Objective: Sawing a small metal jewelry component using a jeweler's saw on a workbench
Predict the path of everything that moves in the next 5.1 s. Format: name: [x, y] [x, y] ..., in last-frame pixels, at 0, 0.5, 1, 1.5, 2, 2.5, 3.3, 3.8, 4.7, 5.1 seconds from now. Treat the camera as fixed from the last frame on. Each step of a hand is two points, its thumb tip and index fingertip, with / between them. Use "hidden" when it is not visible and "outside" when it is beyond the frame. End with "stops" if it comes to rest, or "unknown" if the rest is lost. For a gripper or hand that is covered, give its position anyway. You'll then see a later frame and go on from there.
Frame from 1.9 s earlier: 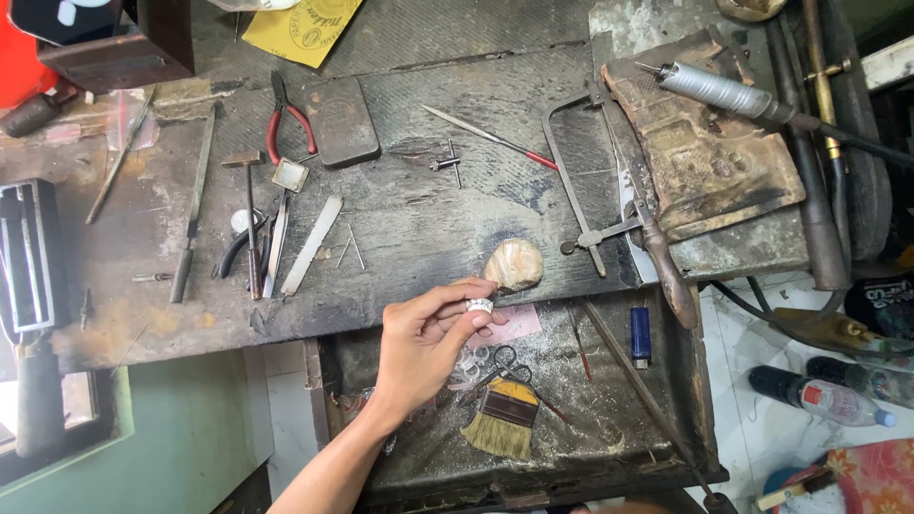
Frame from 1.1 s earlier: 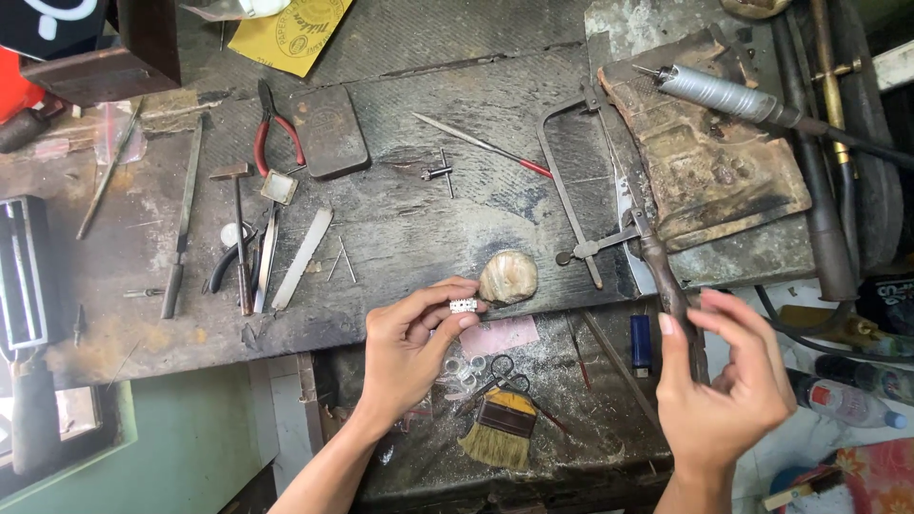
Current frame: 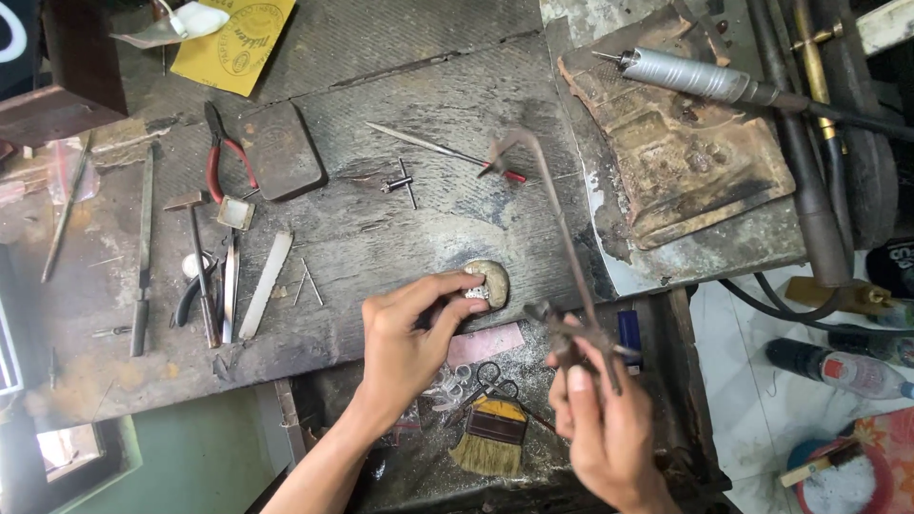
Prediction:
jeweler's saw with wooden handle: [576, 286] [461, 319] [465, 312] [644, 287] [548, 314] [472, 324] [474, 336] [469, 340] [467, 335] [473, 320]
left hand: [480, 300]/[481, 287] [461, 291]/[470, 295] [461, 295]/[463, 295] [467, 310]/[459, 294] [469, 298]/[466, 294] [466, 295]/[463, 304] [462, 296]/[469, 292] [460, 296]/[465, 297] [454, 295]/[460, 309] [457, 294]/[459, 305]
right hand: [576, 378]/[565, 334] [523, 377]/[520, 344] [524, 375]/[525, 342] [605, 365]/[631, 327] [556, 416]/[553, 396] [528, 390]/[529, 356] [534, 399]/[534, 365] [528, 400]/[527, 372] [523, 387]/[521, 363] [515, 375]/[515, 349]

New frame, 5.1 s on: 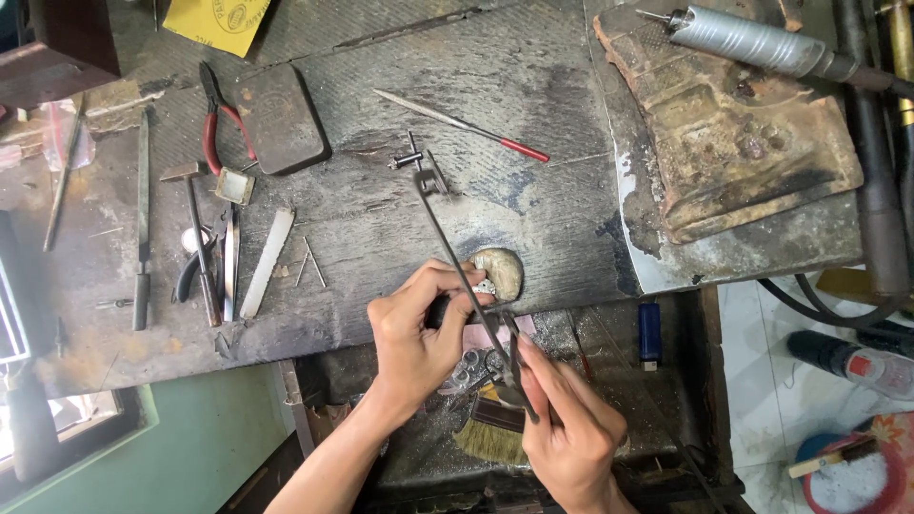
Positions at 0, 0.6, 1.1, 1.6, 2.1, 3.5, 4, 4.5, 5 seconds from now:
jeweler's saw with wooden handle: [481, 311] [509, 328] [502, 306] [536, 295] [523, 297] [555, 284] [564, 297] [564, 282] [566, 287]
right hand: [524, 373]/[526, 345] [537, 396]/[539, 375] [530, 380]/[534, 353] [536, 375]/[528, 349] [530, 375]/[526, 360] [539, 380]/[532, 348] [550, 390]/[535, 354] [547, 377]/[530, 340] [550, 378]/[534, 342]

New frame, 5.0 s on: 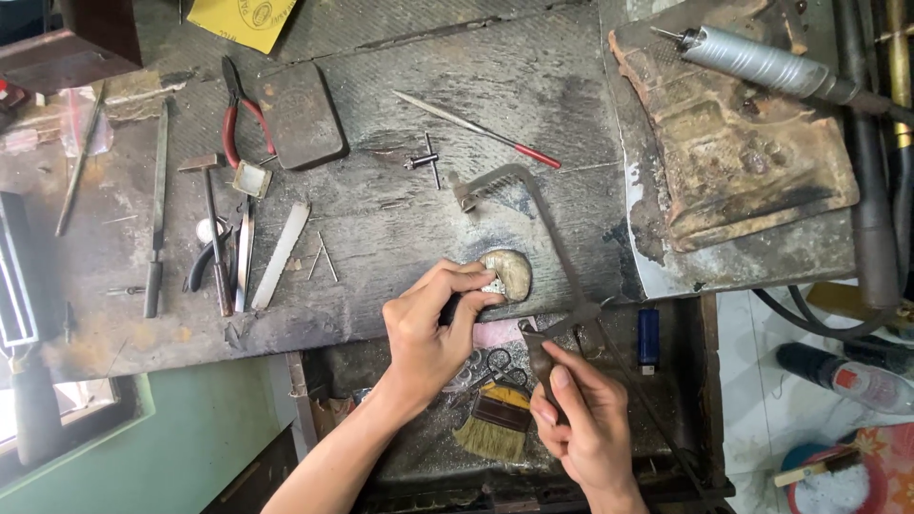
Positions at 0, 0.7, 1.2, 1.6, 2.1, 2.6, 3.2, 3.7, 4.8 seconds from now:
jeweler's saw with wooden handle: [571, 290] [571, 280] [593, 282] [488, 310] [458, 310] [477, 306] [466, 315] [480, 321] [539, 311]
right hand: [554, 377]/[539, 343] [551, 371]/[535, 335] [554, 373]/[546, 337] [542, 373]/[546, 346] [530, 367]/[535, 341] [532, 365]/[536, 337] [532, 370]/[541, 350] [536, 379]/[544, 358] [571, 386]/[573, 353]

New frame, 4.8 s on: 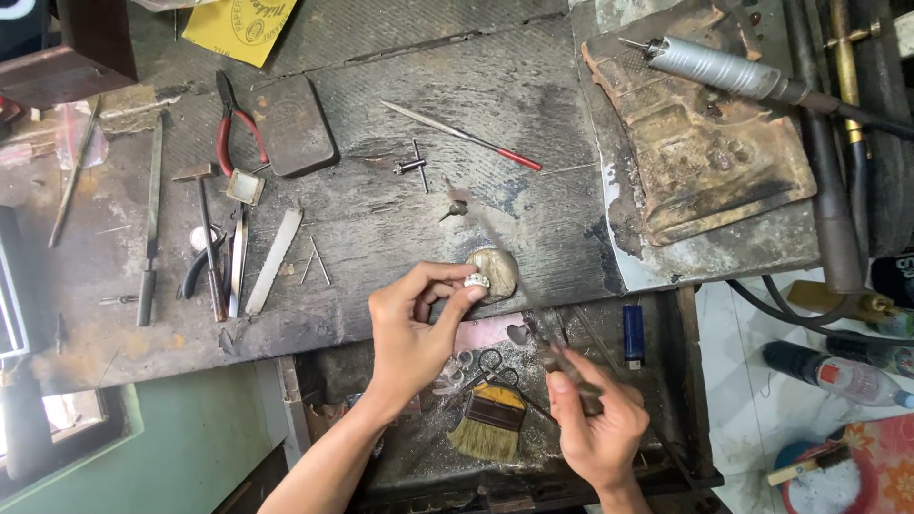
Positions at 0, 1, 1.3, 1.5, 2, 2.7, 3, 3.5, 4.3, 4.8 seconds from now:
jeweler's saw with wooden handle: [526, 308] [465, 302] [466, 301] [463, 301] [462, 298] [471, 301] [486, 340] [448, 312] [449, 304] [461, 319]
left hand: [480, 289]/[474, 276] [488, 290]/[482, 282] [478, 286]/[476, 297] [478, 289]/[483, 277] [480, 286]/[484, 272] [471, 286]/[485, 280] [475, 288]/[487, 274] [489, 296]/[483, 275] [491, 294]/[484, 272] [489, 291]/[483, 266]
right hand: [558, 379]/[559, 347] [529, 364]/[532, 341] [528, 361]/[533, 339] [523, 360]/[528, 337] [522, 358]/[527, 336] [528, 365]/[531, 342] [543, 390]/[547, 372] [527, 365]/[530, 344] [523, 364]/[528, 344] [528, 373]/[535, 354]

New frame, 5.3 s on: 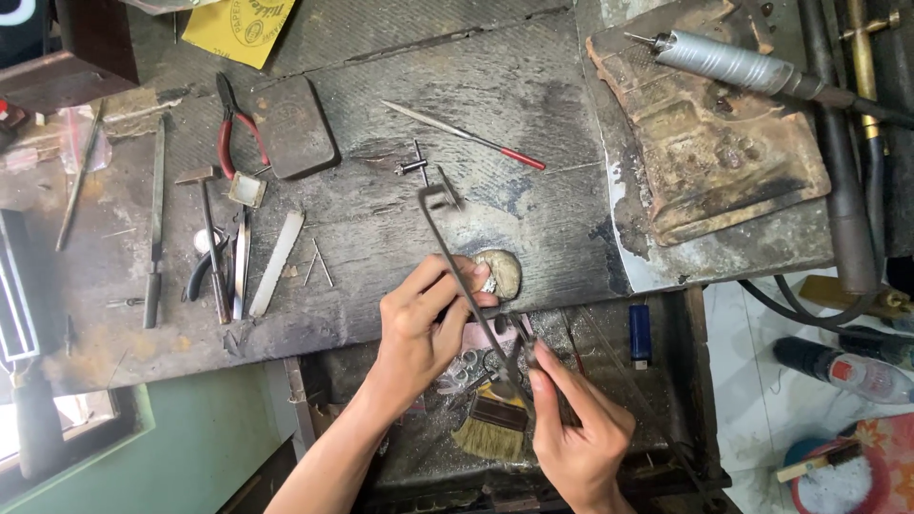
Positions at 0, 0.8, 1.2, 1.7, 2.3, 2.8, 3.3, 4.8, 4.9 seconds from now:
jeweler's saw with wooden handle: [478, 314] [512, 323] [503, 312] [563, 287] [543, 286] [538, 290] [566, 315] [562, 301] [564, 301]
right hand: [537, 374]/[542, 352] [546, 394]/[552, 362] [543, 384]/[547, 354] [542, 378]/[541, 346] [529, 369]/[528, 341] [531, 377]/[530, 349] [538, 393]/[537, 360] [542, 386]/[529, 344] [545, 388]/[531, 347]

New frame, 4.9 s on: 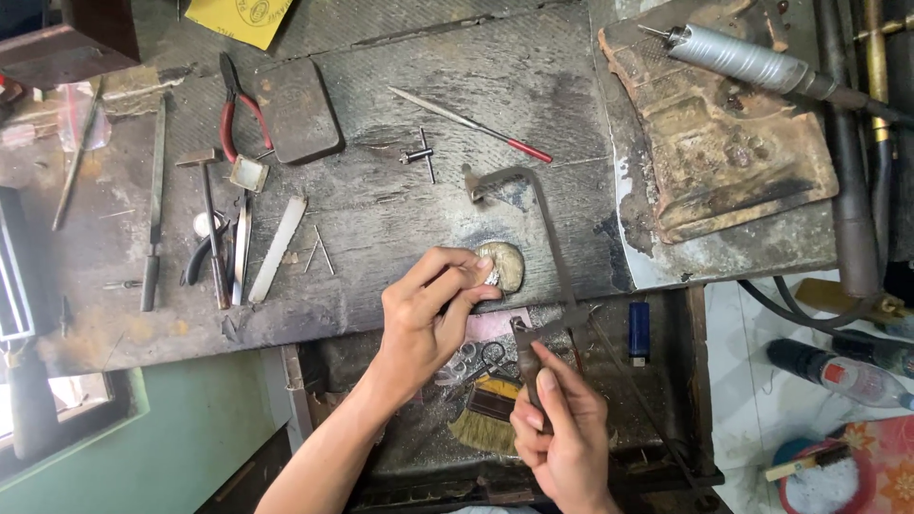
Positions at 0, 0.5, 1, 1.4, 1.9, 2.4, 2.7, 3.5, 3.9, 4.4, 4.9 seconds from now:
jeweler's saw with wooden handle: [566, 297] [568, 296] [474, 314] [511, 314] [572, 309] [606, 298] [509, 314] [478, 301] [473, 301] [501, 337] [488, 302]
right hand: [544, 382]/[531, 342] [541, 381]/[529, 341] [530, 364]/[536, 350] [547, 384]/[550, 369] [568, 387]/[565, 365] [556, 400]/[584, 340] [538, 389]/[547, 356] [525, 362]/[524, 333] [523, 364]/[525, 335] [533, 390]/[537, 366] [522, 368]/[525, 338]

